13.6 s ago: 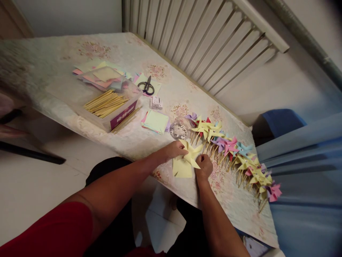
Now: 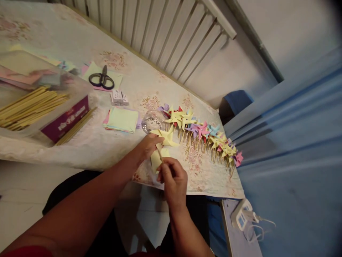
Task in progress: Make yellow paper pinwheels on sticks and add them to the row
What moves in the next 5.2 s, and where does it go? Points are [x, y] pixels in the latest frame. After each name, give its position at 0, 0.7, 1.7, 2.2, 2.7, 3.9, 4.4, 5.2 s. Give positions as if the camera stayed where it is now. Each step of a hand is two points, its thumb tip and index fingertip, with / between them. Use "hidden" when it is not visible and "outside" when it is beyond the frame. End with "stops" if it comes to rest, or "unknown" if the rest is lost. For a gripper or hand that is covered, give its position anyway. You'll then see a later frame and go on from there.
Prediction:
yellow paper pinwheel: [166, 138] hidden [161, 145] [157, 145] hidden [174, 142] stops
thin wooden stick: [160, 156] [185, 151] [179, 158] stops
right hand: [163, 163]/[159, 162] [186, 153]/[184, 152] [158, 120]/[155, 122] [153, 120]/[152, 121] [172, 120]/[171, 120] [183, 151]/[179, 152] stops

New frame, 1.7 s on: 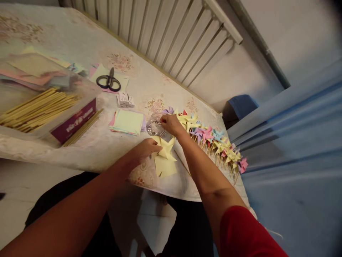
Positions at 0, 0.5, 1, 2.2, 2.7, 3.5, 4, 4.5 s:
yellow paper pinwheel: [166, 149] [163, 149] hidden [179, 146] stops
right hand: [163, 123]/[160, 125] [158, 123]/[157, 124] [178, 124]/[177, 124] [187, 156]/[183, 157] [187, 155]/[183, 156] [185, 154]/[181, 155] stops

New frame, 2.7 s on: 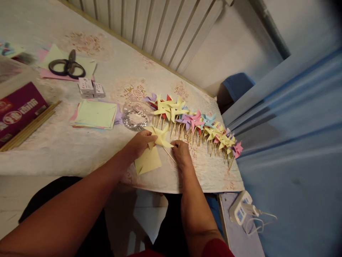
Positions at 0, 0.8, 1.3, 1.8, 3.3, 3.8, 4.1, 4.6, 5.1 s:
right hand: [173, 146]/[170, 148] [172, 145]/[167, 146] [171, 145]/[165, 147] [170, 144]/[167, 147] [164, 139]/[163, 143] stops

